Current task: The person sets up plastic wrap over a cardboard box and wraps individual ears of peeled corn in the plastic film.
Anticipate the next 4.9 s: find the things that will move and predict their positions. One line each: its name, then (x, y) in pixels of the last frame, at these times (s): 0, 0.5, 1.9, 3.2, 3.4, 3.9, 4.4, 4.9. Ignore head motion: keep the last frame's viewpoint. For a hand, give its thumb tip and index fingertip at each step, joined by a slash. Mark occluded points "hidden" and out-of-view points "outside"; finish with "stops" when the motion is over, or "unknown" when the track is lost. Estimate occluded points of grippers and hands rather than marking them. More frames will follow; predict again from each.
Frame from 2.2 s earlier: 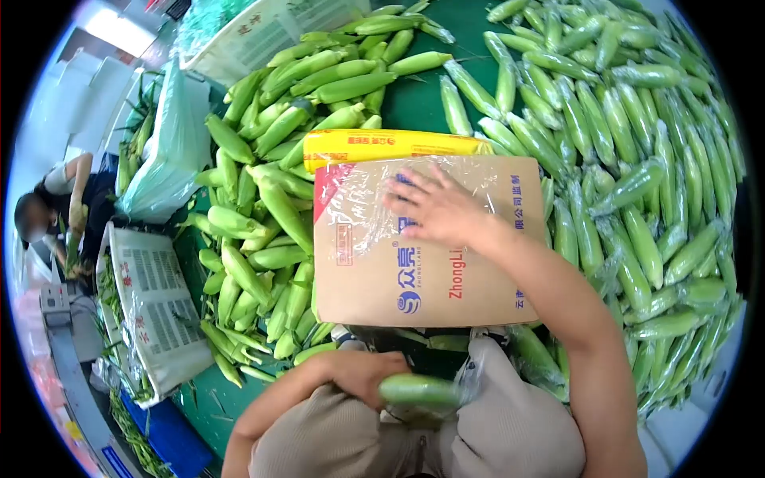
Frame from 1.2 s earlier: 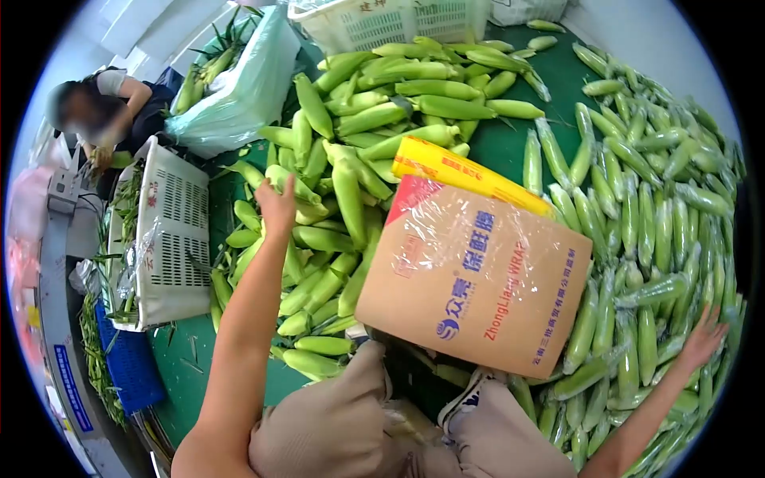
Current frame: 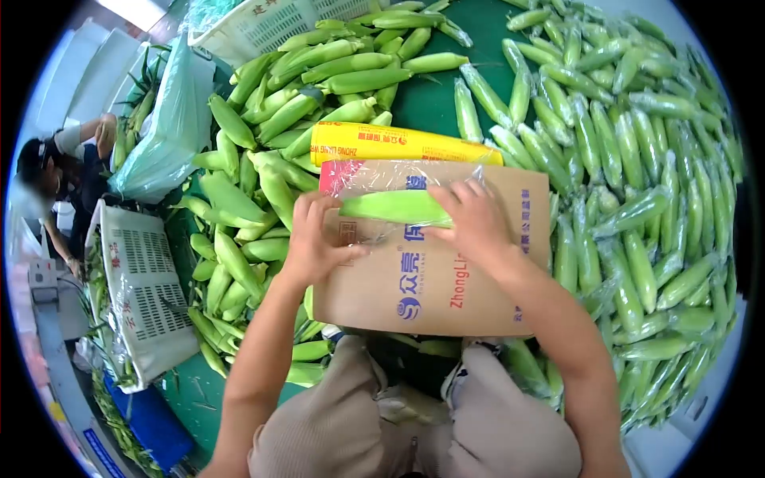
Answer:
ear of green corn: (397, 208) (403, 269) (435, 302) (707, 235) hidden hidden hidden hidden
ear of green corn: hidden hidden hidden hidden (292, 266) (269, 248) (449, 213) (411, 202)
left hand: (365, 245)/(350, 194) (367, 270)/(366, 255) (407, 324)/(408, 296) (271, 253)/(261, 245) (307, 282)/(282, 274) (295, 273)/(264, 250) (422, 236)/(437, 191) (372, 268)/(359, 227)
right hand: (432, 228)/(434, 188) (435, 283)/(428, 237) (409, 242)/(392, 202) (645, 222)/(645, 200) (660, 208)/(666, 185) (505, 276)/(495, 243) (514, 216)/(510, 211) (438, 230)/(445, 184)

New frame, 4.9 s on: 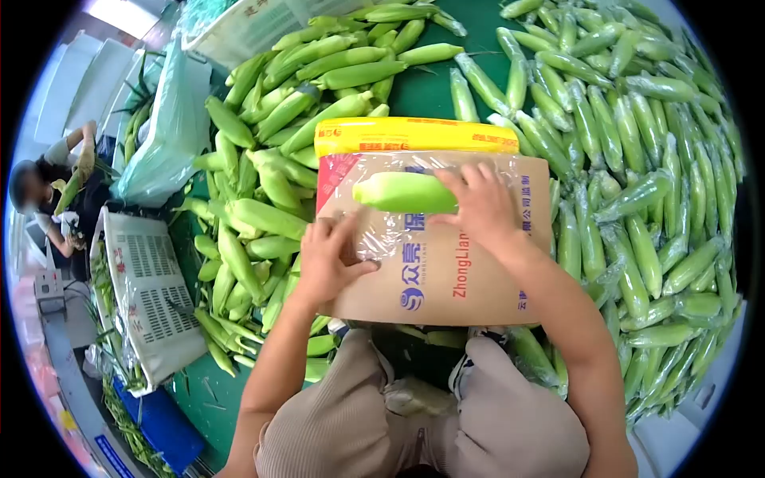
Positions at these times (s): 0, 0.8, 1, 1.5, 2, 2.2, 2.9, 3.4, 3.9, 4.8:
ear of green corn: (409, 192) (405, 203) (422, 179) (432, 251) (444, 309) (434, 390) (428, 296) hidden hidden hidden
ear of green corn: (269, 219) (269, 219) (269, 219) (269, 219) (269, 219) (269, 219) (272, 221) (275, 222) (452, 204) (414, 196)
left hand: (372, 260)/(358, 219) (395, 159)/(389, 139) (410, 183)/(418, 153) (407, 264)/(416, 225) (412, 334)/(428, 295) (392, 405)/(413, 376) (378, 260)/(387, 238) (250, 230)/(252, 209) (424, 230)/(427, 192) (326, 237)/(327, 227)
right hand: (437, 219)/(442, 172) (426, 229)/(431, 180) (436, 209)/(440, 166) (449, 246)/(444, 223) (432, 235)/(417, 184) (423, 275)/(411, 219) (453, 353)/(447, 333) (627, 211)/(640, 182) (520, 235)/(517, 224) (443, 235)/(444, 188)

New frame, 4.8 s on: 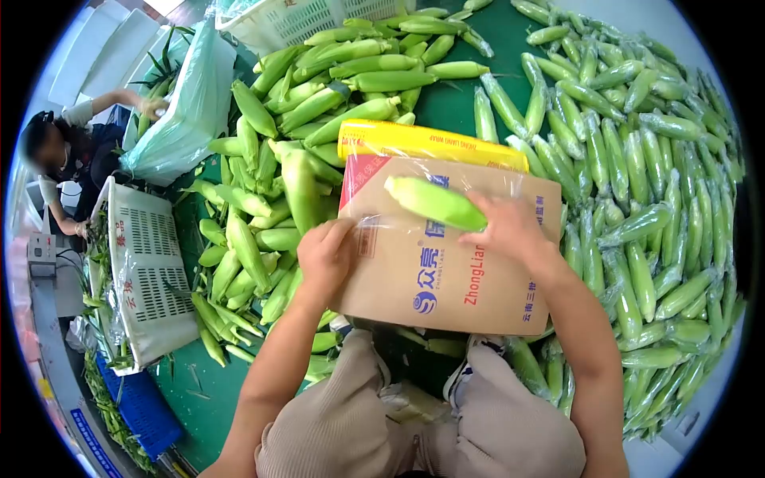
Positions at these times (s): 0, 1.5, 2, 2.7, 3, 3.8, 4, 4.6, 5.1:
ear of green corn: (438, 203) (459, 295) (419, 391) (396, 310) (734, 249) hidden hidden hidden hidden
ear of green corn: hidden hidden hidden hidden hidden (371, 202) (464, 236) (430, 228) (420, 253)
left hand: (350, 233)/(353, 222) (418, 312)/(427, 282) (382, 401)/(408, 375) (333, 237)/(353, 229) (315, 223)/(309, 211) (370, 267)/(356, 218) (427, 257)/(444, 216) (413, 255)/(402, 214) (354, 251)/(357, 242)
right hand: (462, 243)/(467, 199) (429, 252)/(412, 216) (433, 350)/(417, 297) (438, 363)/(430, 353) (727, 247)/(722, 238) (521, 309)/(522, 272) (509, 286)/(505, 266) (457, 252)/(453, 210) (458, 279)/(458, 234)

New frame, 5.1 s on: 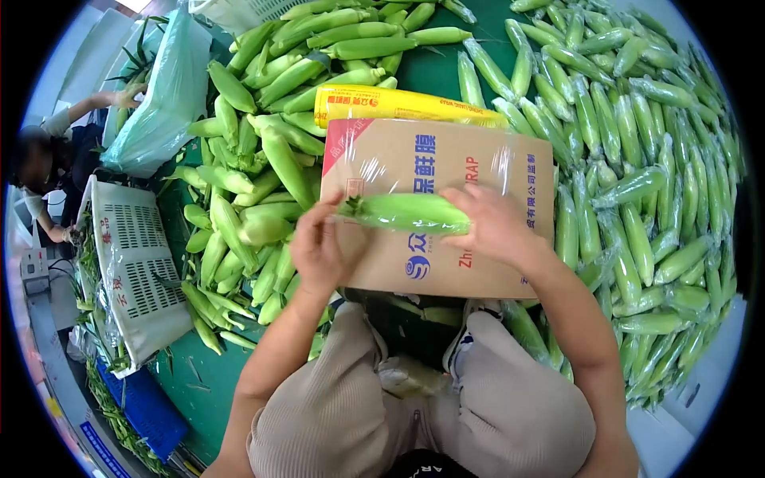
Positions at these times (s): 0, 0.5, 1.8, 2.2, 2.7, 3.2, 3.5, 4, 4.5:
ear of green corn: (409, 214) (408, 140) (411, 316) (439, 288) hidden hidden hidden hidden hidden
left hand: (338, 216)/(341, 206) (402, 107)/(396, 72) (395, 322)/(404, 294) (424, 211)/(412, 190) (413, 261)/(412, 254) (388, 313)/(392, 306) (382, 313)/(381, 304) (365, 319)/(366, 311) (289, 303)/(277, 302)
right hand: (451, 240)/(447, 194) (430, 170)/(428, 123) (433, 349)/(421, 300) (447, 327)/(435, 261) unknown

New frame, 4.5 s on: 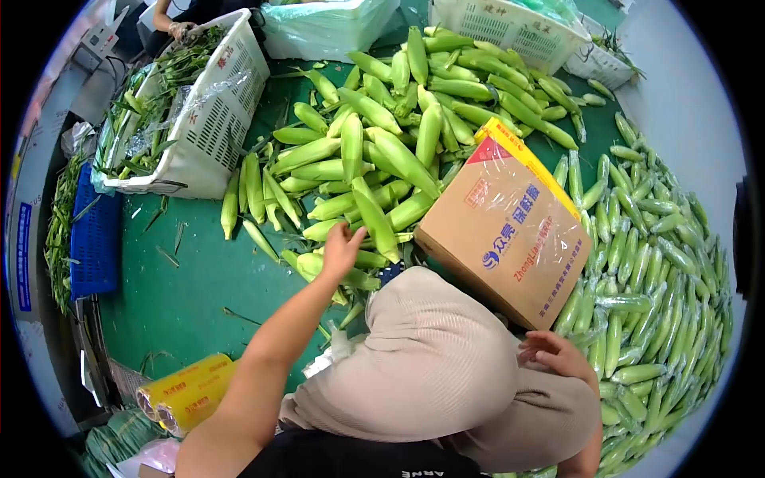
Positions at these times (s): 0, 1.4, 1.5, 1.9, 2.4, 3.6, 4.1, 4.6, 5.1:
ear of green corn: (356, 258) (522, 216) (514, 205) (506, 222) (515, 205) (469, 310) (461, 220) (653, 330) hidden
left hand: (365, 231)/(348, 225) (534, 214)/(552, 196) (516, 208)/(531, 184) (486, 177)/(496, 173) (541, 183)/(541, 157) (481, 298)/(492, 289) (530, 205)/(534, 200) (471, 172)/(475, 163) (387, 166)/(401, 148)
right hand: (536, 355)/(529, 335) (541, 231)/(556, 211) (535, 230)/(552, 208) (532, 249)/(543, 223) (532, 221)/(550, 201) (526, 222)/(535, 189) (506, 289)/(517, 256) (625, 323)/(623, 319) (571, 290)/(583, 264)

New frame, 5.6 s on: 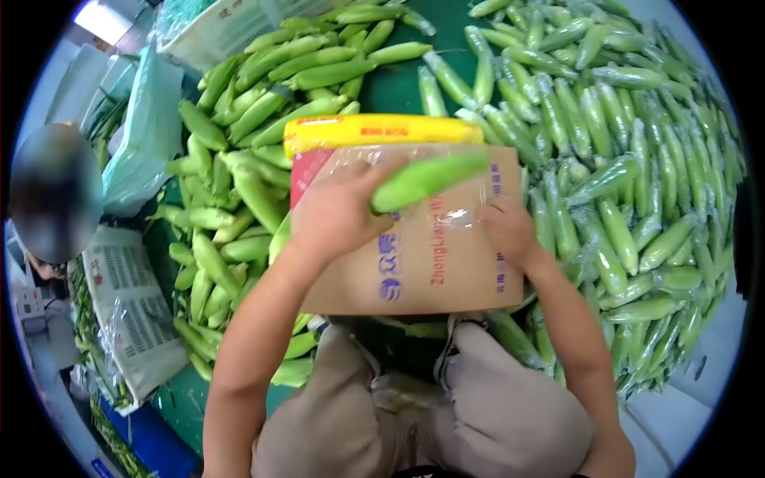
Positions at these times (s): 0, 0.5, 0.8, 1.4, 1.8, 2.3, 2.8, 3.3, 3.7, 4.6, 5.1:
ear of green corn: (428, 179) (398, 189) (383, 184) (387, 210) (389, 239) (392, 179) (384, 234) (414, 303) (379, 360) (518, 238) hidden
left hand: (369, 220)/(380, 163) (376, 218)/(388, 167) (301, 223)/(299, 214) (296, 231)/(297, 227) (377, 266)/(357, 232) (390, 188)/(387, 168) (392, 252)/(405, 217) (399, 332)/(428, 290) (375, 381)/(400, 336) (383, 253)/(391, 233) (243, 276)/(238, 266)
right hand: (487, 216)/(481, 205) (420, 209)/(420, 167) (423, 210)/(422, 169) (424, 235)/(422, 193) (422, 259)/(411, 213) (413, 202)/(414, 156) (423, 253)/(410, 219) (396, 221)/(380, 180) (421, 379)/(400, 324) (519, 308)/(516, 301) (558, 221)/(557, 197)

